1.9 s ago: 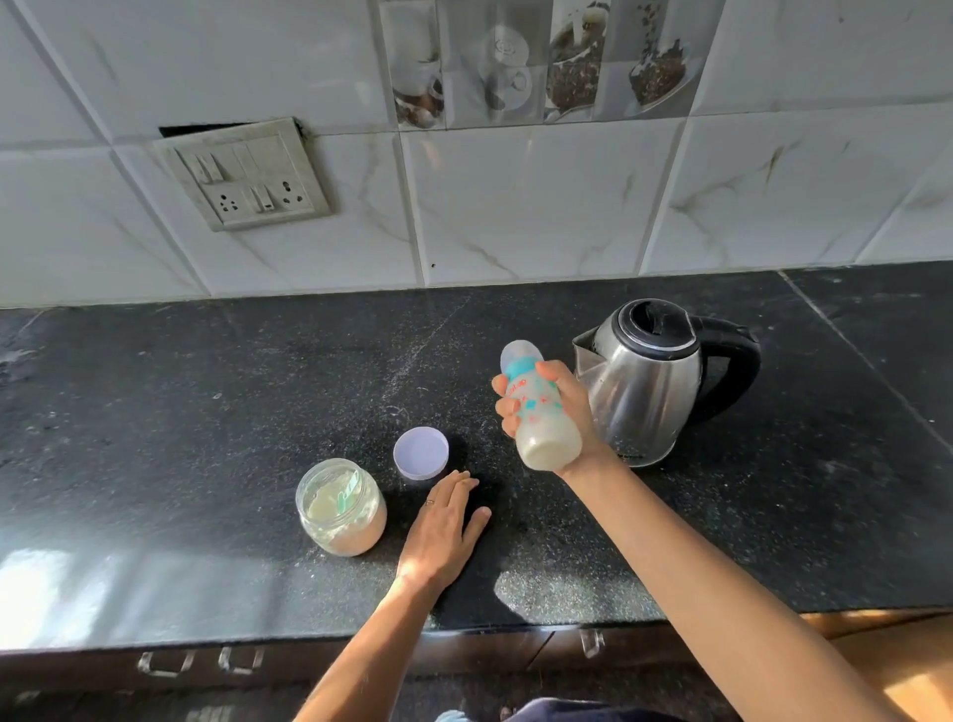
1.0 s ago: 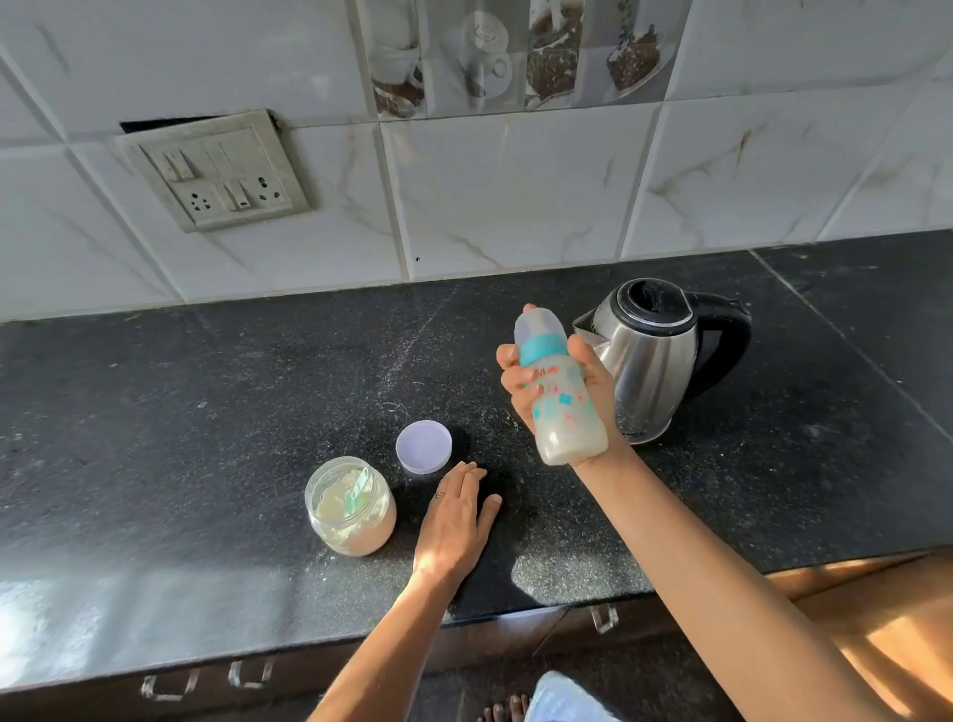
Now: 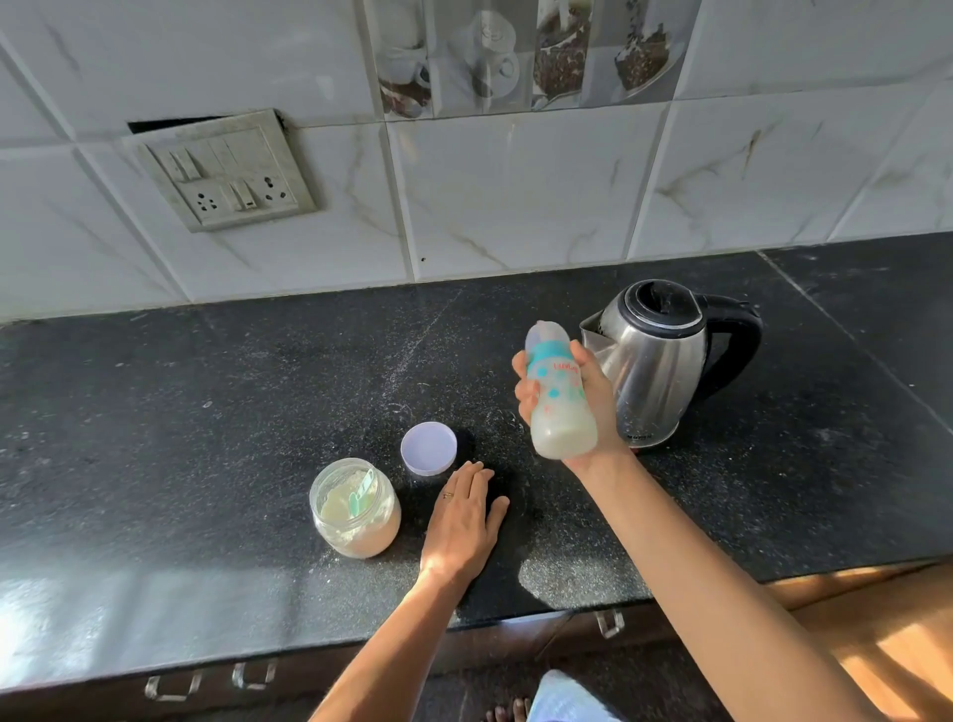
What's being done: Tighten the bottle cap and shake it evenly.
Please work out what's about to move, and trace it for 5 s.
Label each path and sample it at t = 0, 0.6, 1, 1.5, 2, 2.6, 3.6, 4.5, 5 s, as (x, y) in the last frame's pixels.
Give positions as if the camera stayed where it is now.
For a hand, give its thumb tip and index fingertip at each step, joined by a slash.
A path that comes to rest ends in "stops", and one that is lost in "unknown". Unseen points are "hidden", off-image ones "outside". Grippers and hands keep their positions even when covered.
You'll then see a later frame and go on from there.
baby bottle with teal collar: (558, 392) (571, 409) (569, 402) (561, 409) (559, 396) (559, 390) (540, 406) (566, 415) (575, 439)
right hand: (559, 346)/(522, 341) (565, 343)/(531, 329) (573, 352)/(539, 342) (556, 353)/(521, 345) (571, 361)/(538, 367) (575, 346)/(529, 354) (552, 354)/(518, 364) (554, 360)/(523, 365) (552, 396)/(520, 403)

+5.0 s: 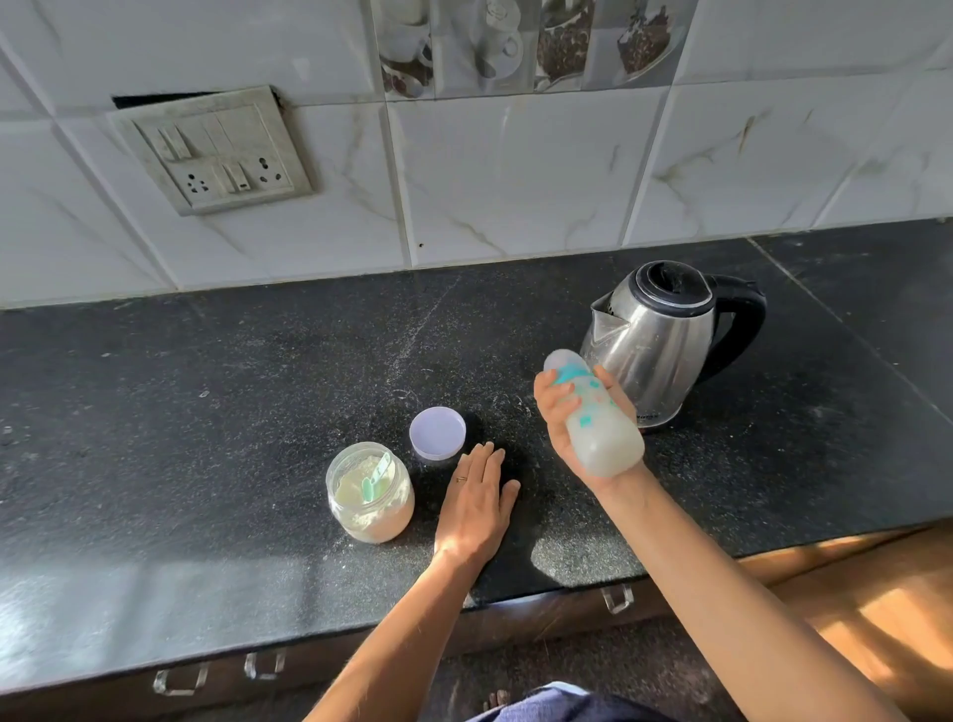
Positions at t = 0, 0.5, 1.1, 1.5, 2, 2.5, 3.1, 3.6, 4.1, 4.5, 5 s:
baby bottle with teal collar: (593, 415) (615, 386) (597, 392) (588, 397) (612, 417) (581, 406) (578, 402) (585, 416) (589, 408) (590, 405) (594, 413)
right hand: (571, 374)/(536, 382) (612, 356)/(581, 355) (596, 351)/(560, 359) (582, 341)/(546, 351) (584, 365)/(548, 361) (585, 369)/(539, 381) (581, 367)/(538, 372) (564, 366)/(527, 372) (568, 363)/(529, 368) (575, 352)/(539, 359) (570, 364)/(531, 375)

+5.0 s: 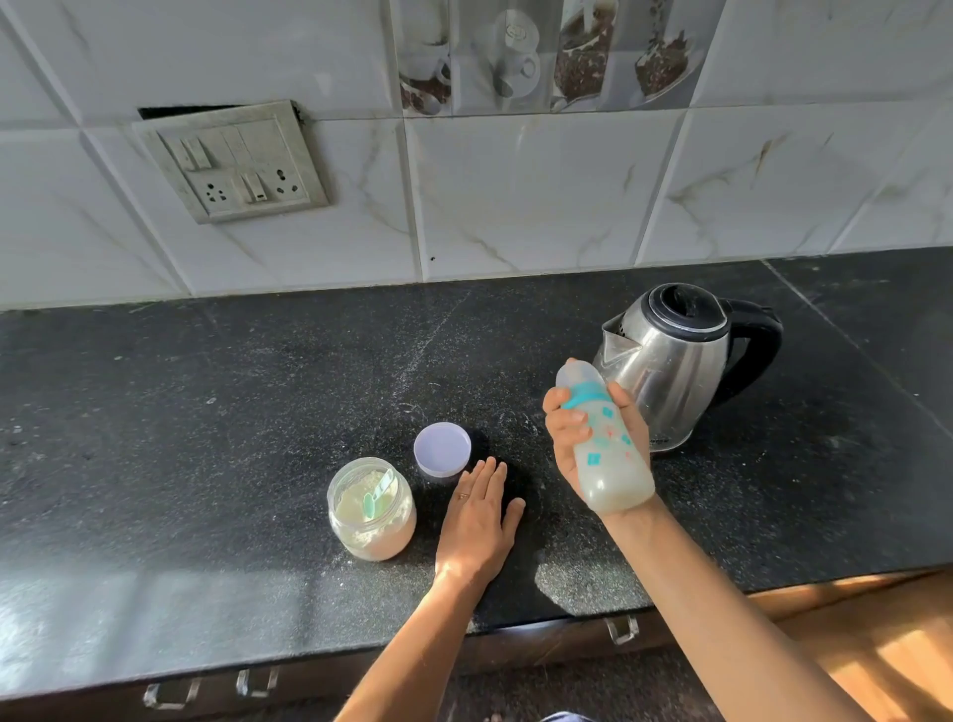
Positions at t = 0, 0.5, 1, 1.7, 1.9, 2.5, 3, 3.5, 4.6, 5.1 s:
baby bottle with teal collar: (603, 438) (600, 437) (585, 435) (585, 441) (594, 447) (585, 425) (601, 423) (599, 418) (608, 423) (586, 421)
right hand: (580, 386)/(539, 396) (583, 390)/(545, 399) (584, 390)/(545, 396) (578, 382)/(541, 393) (576, 389)/(538, 399) (597, 378)/(553, 381) (588, 359)/(532, 352) (590, 368)/(543, 369) (606, 367)/(558, 373) (612, 375)/(560, 371)

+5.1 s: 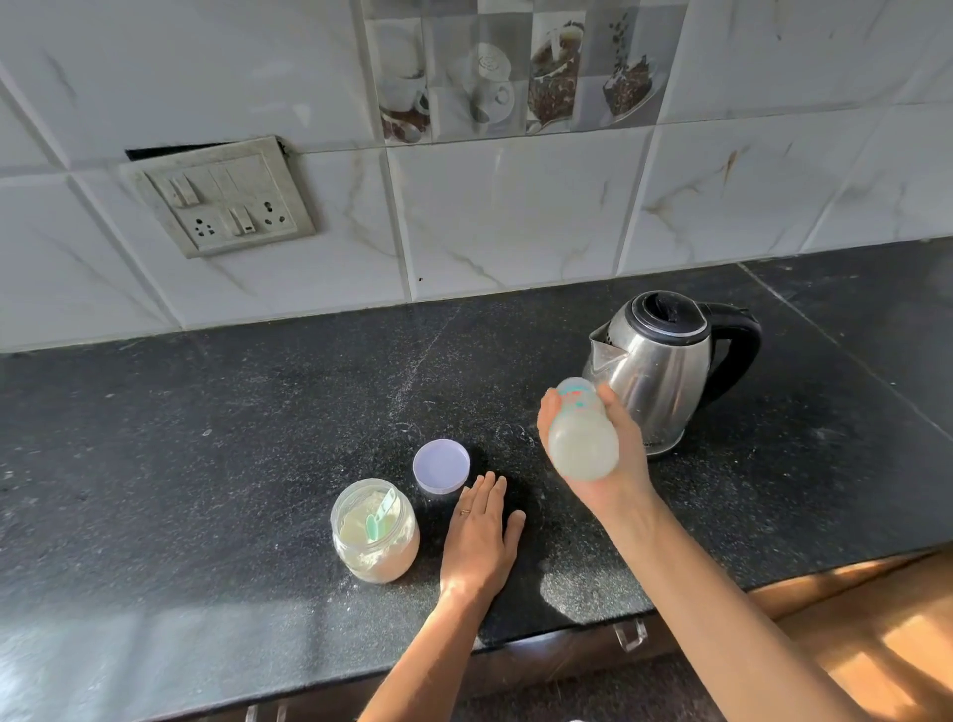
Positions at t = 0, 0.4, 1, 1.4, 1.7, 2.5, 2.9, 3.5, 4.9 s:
baby bottle with teal collar: (581, 429) (596, 435) (586, 486) (559, 474) (570, 463) (599, 450) (588, 428) (587, 434) (584, 452)
right hand: (602, 382)/(552, 381) (579, 388)/(539, 401) (565, 429)/(534, 437) (566, 433)/(550, 446) (585, 427)/(545, 427) (567, 384)/(521, 376) (581, 386)/(527, 394) (573, 383)/(532, 387) (561, 401)/(532, 402)

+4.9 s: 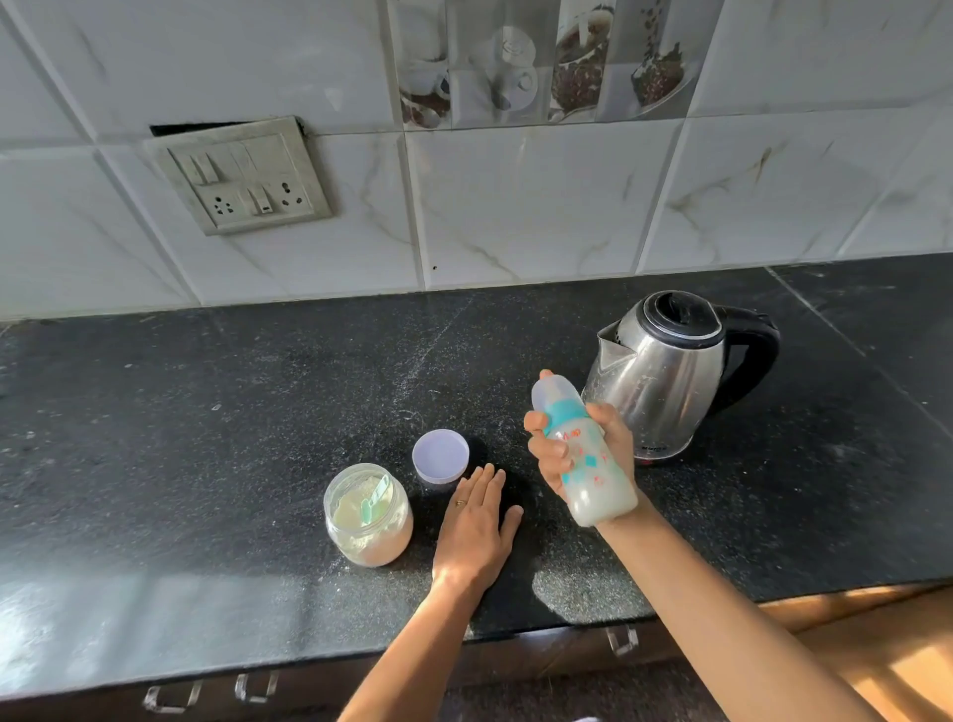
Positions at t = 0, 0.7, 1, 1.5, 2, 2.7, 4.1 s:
baby bottle with teal collar: (582, 453) (575, 444) (575, 444) (590, 446) (589, 415) (585, 434) (595, 443)
right hand: (562, 399)/(533, 398) (580, 392)/(540, 393) (573, 395)/(535, 400) (569, 380)/(534, 383) (585, 361)/(537, 372) (594, 385)/(551, 390) (613, 390)/(545, 396)

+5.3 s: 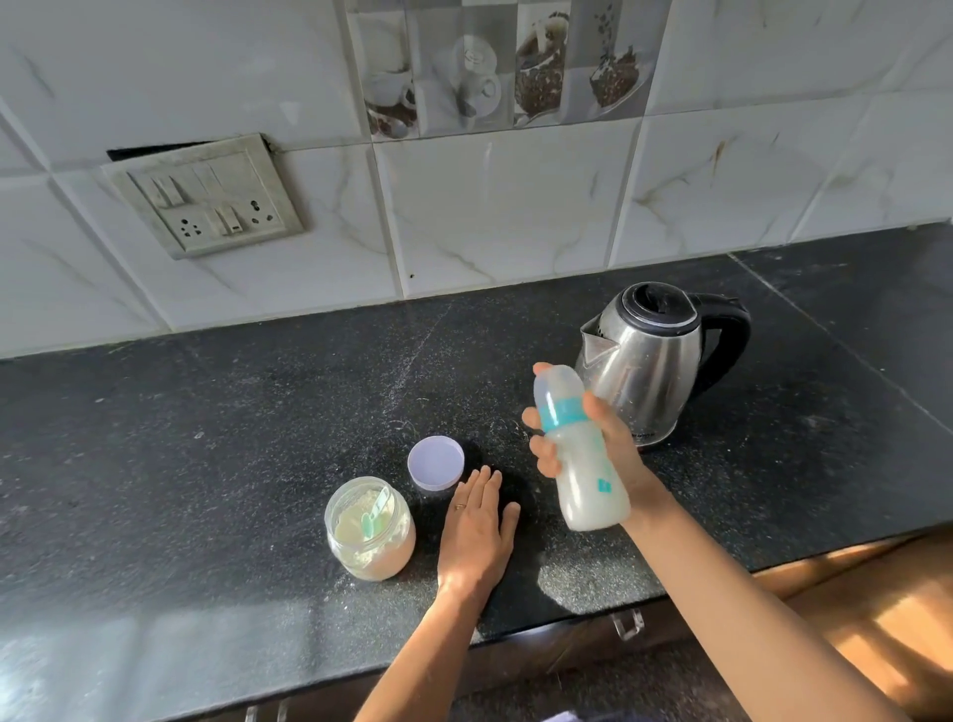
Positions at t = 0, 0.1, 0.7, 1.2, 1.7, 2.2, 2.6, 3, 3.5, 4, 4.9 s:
baby bottle with teal collar: (579, 450) (571, 443) (568, 418) (564, 425) (563, 448) (576, 436) (570, 437) (567, 422) (575, 426) (586, 412) (566, 407)
right hand: (573, 390)/(527, 377) (573, 385)/(528, 367) (580, 367)/(541, 369) (561, 372)/(521, 373) (553, 389)/(518, 395) (584, 387)/(545, 386) (564, 388)/(531, 402) (573, 368)/(543, 375) (577, 371)/(542, 360) (594, 360)/(550, 364) (579, 356)/(537, 367)

